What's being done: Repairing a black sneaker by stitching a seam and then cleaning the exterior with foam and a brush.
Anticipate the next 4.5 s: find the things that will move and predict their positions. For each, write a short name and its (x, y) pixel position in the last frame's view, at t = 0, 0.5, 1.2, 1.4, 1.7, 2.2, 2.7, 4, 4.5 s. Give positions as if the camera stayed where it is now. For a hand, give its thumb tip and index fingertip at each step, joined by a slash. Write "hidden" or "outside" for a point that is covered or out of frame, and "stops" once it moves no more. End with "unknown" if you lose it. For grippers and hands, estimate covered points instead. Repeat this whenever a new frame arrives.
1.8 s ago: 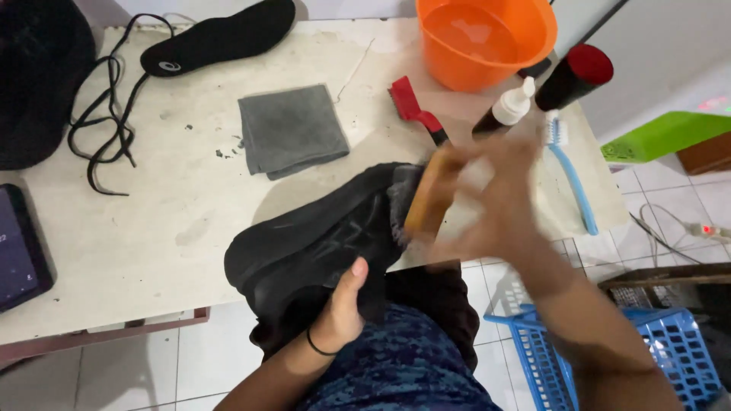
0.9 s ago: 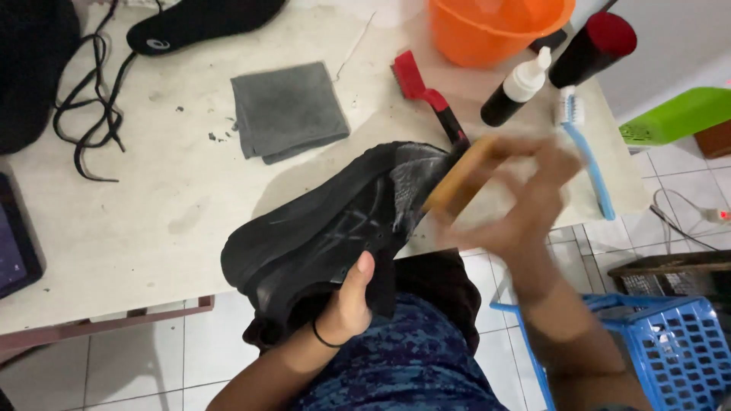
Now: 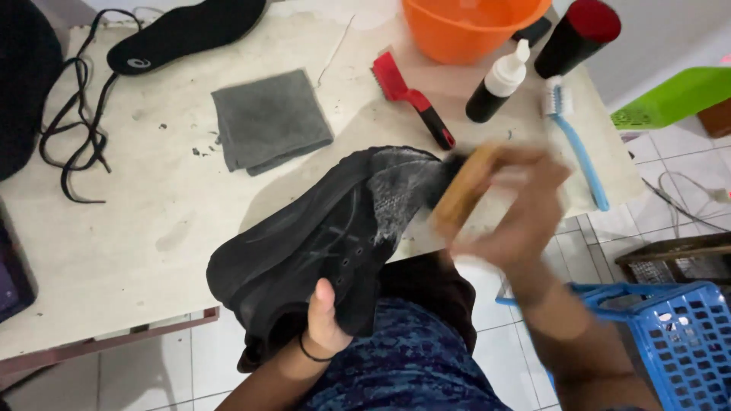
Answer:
black sneaker: (326, 240) (322, 228) (327, 209) (329, 209) (332, 187) (328, 163) (341, 178) (366, 152) (369, 149)
wooden shoe brush: (463, 190) (481, 146) (473, 153) (479, 136) (465, 128) (419, 177) (423, 200) (500, 123) (464, 151)
left hand: (316, 282)/(358, 243) (254, 284)/(295, 214) (223, 269)/(281, 185) (220, 263)/(283, 184) (229, 239)/(296, 168) (244, 205)/(289, 166) (246, 202)/(300, 163) (244, 194)/(329, 137) (252, 196)/(338, 132)
right hand: (433, 210)/(475, 173) (435, 209)/(502, 131) (423, 188)/(497, 138) (423, 188)/(493, 145) (419, 165)/(481, 127) (390, 219)/(451, 163) (391, 214)/(463, 164) (478, 185)/(537, 113) (389, 220)/(465, 147)

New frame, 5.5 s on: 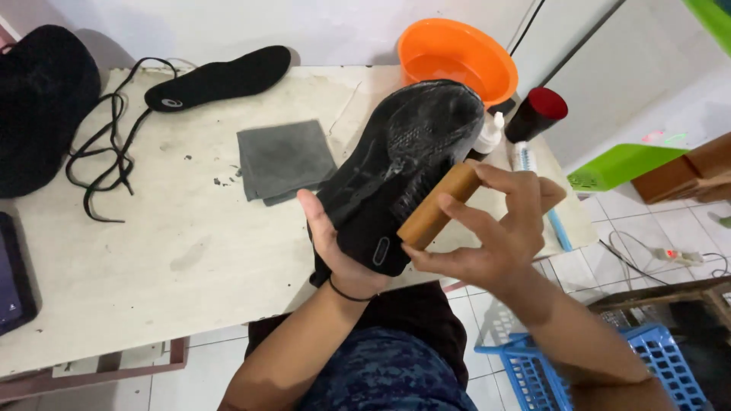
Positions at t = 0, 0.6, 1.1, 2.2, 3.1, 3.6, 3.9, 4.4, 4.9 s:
black sneaker: (394, 174) (403, 187) (400, 196) (349, 239) (360, 245) (363, 243) (363, 238) (357, 238) (355, 234)
wooden shoe brush: (437, 207) (482, 182) (543, 131) (462, 192) (443, 209) (437, 257) (441, 217) (434, 230) (443, 241)
left hand: (300, 201)/(370, 158) (317, 207)/(392, 163) (321, 221)/(387, 180) (363, 288)/(361, 301) (375, 286)/(370, 293) (380, 288)/(381, 294) (382, 288)/(383, 292) (379, 282)/(370, 292) (381, 277)/(380, 281)
right hand: (417, 224)/(477, 179) (452, 211)/(533, 146) (483, 193)/(549, 137) (442, 262)/(460, 192) (432, 265)/(437, 217) (439, 275)/(443, 237) (436, 257)/(449, 210) (435, 262)/(440, 211) (439, 276)/(461, 207)

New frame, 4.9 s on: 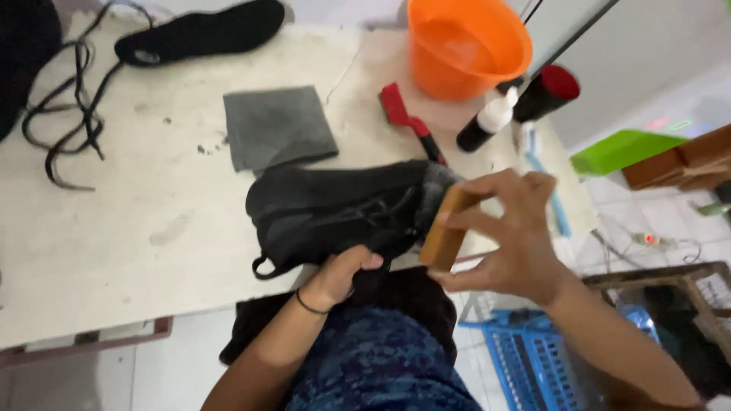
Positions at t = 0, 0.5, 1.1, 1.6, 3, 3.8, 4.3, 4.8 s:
black sneaker: (348, 215) (344, 220) (345, 224) (341, 227) (348, 218) (326, 188) (228, 185) (160, 163)
wooden shoe brush: (445, 227) (472, 174) (449, 199) (448, 206) (436, 233) (454, 163) (409, 118) (400, 124)
left hand: (375, 260)/(373, 264) (378, 266)/(372, 276) (376, 268)/(380, 272) (379, 275)/(374, 280) (329, 268)/(341, 248) (212, 260)/(234, 221) (118, 265)/(153, 208) (73, 272)/(105, 237)
right hand: (439, 264)/(467, 192) (442, 214)/(475, 169) (439, 230)/(456, 185) (439, 251)/(448, 205) (432, 271)/(498, 191) (406, 197)/(502, 133) (393, 126)/(426, 104) (323, 146)/(319, 98)

